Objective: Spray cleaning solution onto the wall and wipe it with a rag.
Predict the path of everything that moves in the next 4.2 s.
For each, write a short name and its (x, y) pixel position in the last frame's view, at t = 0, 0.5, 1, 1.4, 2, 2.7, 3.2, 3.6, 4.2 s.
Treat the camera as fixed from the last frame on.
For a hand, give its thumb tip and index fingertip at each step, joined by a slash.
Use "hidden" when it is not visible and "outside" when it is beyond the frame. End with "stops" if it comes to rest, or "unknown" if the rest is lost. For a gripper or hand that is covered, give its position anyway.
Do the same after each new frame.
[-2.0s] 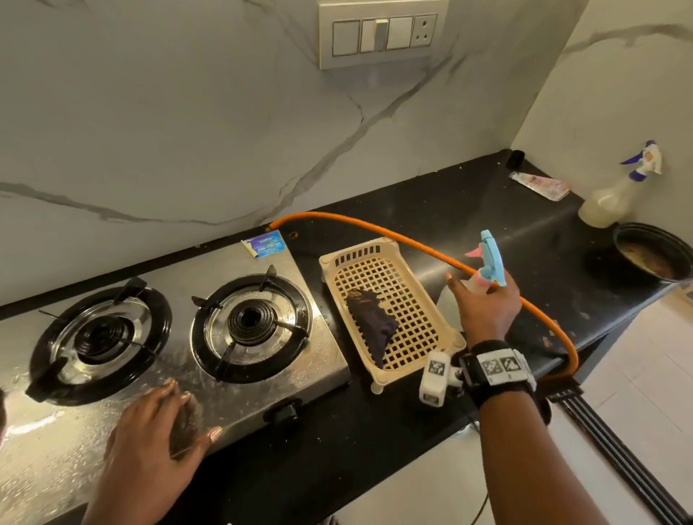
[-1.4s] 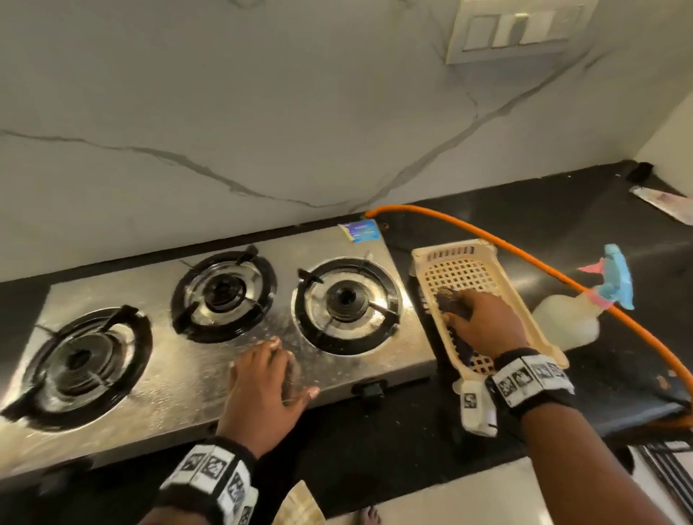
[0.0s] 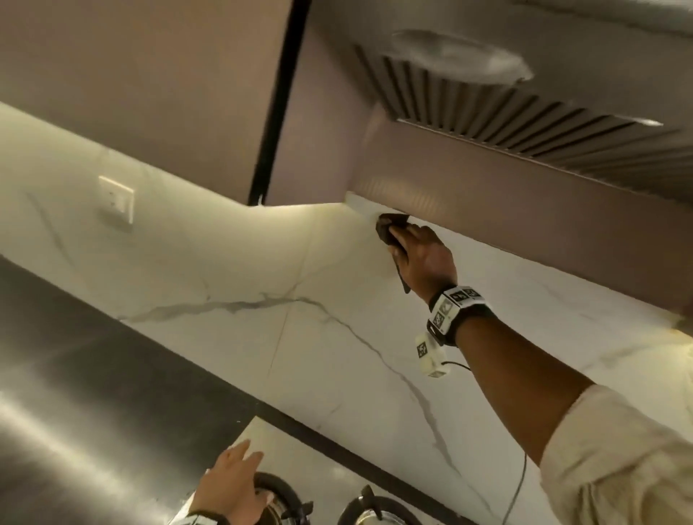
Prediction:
dark rag: (392, 233) (338, 262) (314, 272) (286, 329) (266, 384) (313, 284) (349, 260) (327, 372) (366, 269)
left hand: (274, 480)/(269, 436) (264, 500)/(262, 456) (269, 501)/(246, 452) (264, 503)/(243, 465) (263, 501)/(237, 457) (274, 495)/(248, 447) (272, 499)/(251, 462) (273, 499)/(251, 463) (267, 495)/(249, 464)
right hand: (397, 249)/(398, 232) (357, 272)/(344, 264) (334, 283)/(317, 272) (304, 340)/(291, 331) (281, 403)/(275, 395) (329, 305)/(311, 285) (365, 279)/(346, 257) (347, 376)/(331, 369) (376, 289)/(359, 267)

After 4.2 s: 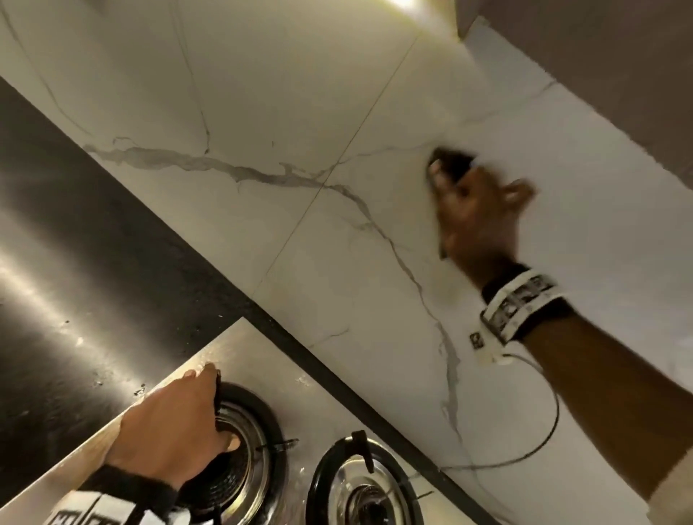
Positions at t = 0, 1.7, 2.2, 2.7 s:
dark rag: (450, 168) (514, 170) (438, 263) (357, 302)
right hand: (452, 203)/(441, 162) (516, 203)/(510, 160) (465, 293)/(447, 256) (384, 321)/(364, 299)

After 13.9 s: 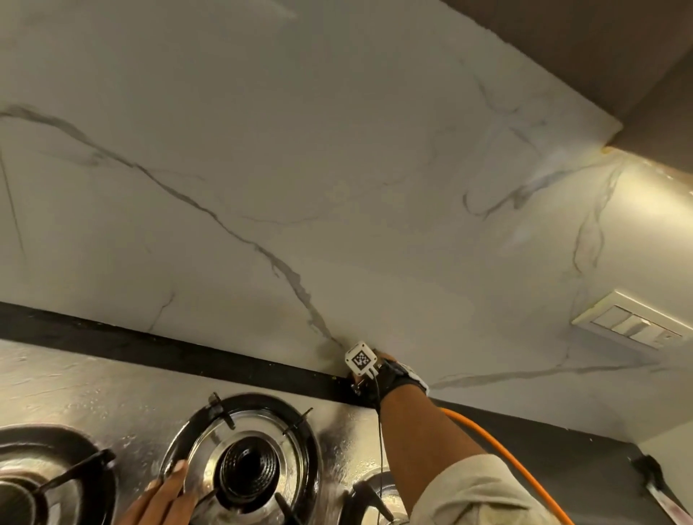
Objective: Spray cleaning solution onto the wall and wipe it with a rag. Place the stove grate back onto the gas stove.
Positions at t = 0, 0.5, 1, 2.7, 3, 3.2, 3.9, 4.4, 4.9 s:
black round stove grate: (384, 509) (384, 509) (384, 509) outside outside outside (382, 511) outside outside

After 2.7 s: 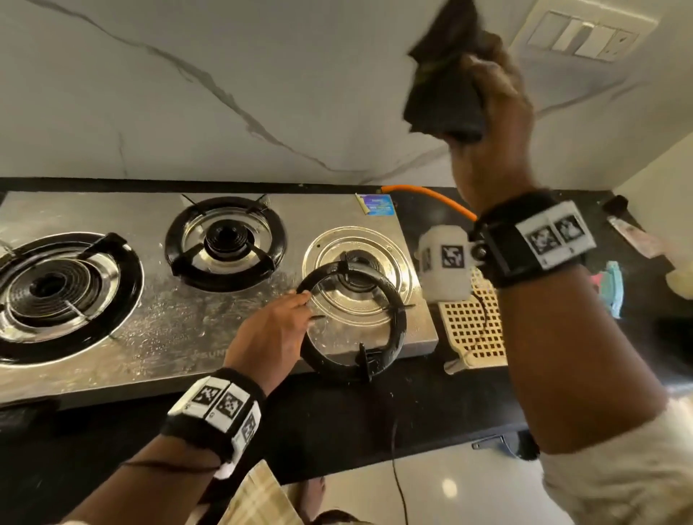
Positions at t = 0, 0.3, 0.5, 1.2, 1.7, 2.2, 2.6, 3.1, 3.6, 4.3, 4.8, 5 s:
dark rag: hidden (402, 219) (442, 302) (443, 325) (436, 325) (476, 309) (463, 297) (473, 307) stops
black round stove grate: (351, 320) (352, 318) (355, 311) (355, 263) (354, 275) (353, 273) (351, 273) (350, 273) (351, 272) (336, 223) (341, 224) (347, 224)
left hand: (305, 333)/(309, 319) (306, 323)/(313, 307) (311, 314)/(321, 293) (327, 256)/(326, 252) (330, 279)/(330, 276) (337, 279)/(334, 278) (337, 280)/(332, 275) (330, 283)/(328, 277) (331, 277)/(329, 277) (327, 217)/(321, 220) (325, 224)/(325, 228) (319, 226)/(327, 229)

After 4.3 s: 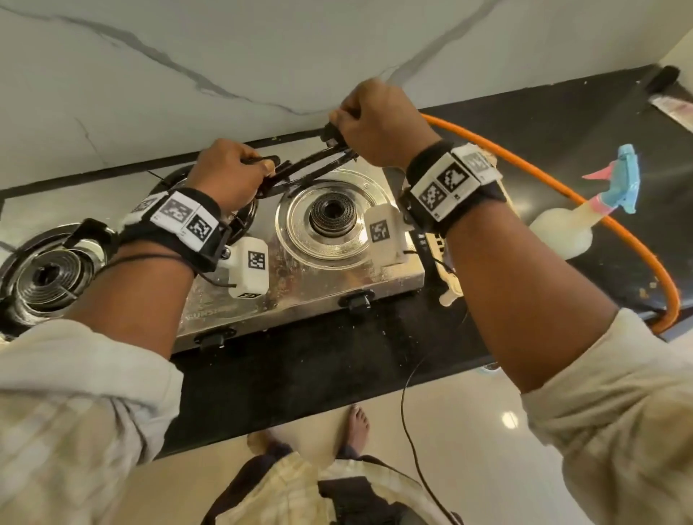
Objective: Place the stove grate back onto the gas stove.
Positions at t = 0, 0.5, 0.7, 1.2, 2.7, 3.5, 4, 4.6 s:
black round stove grate: (306, 170) (312, 170) (320, 167) (332, 187) (330, 215) (329, 215) (329, 206) (325, 198)
left hand: (273, 161)/(271, 166) (275, 169)/(280, 175) (272, 174)/(281, 175) (286, 179)/(293, 181) (288, 185)/(299, 177) (288, 188)/(299, 180) (289, 182)/(299, 174) (284, 181)/(294, 177)
right hand: (335, 111)/(340, 134) (342, 105)/(350, 138) (379, 132)/(378, 150) (375, 156)/(390, 155) (380, 225)/(379, 227) (374, 228)/(373, 227) (369, 205)/(368, 205) (354, 188)/(356, 187)

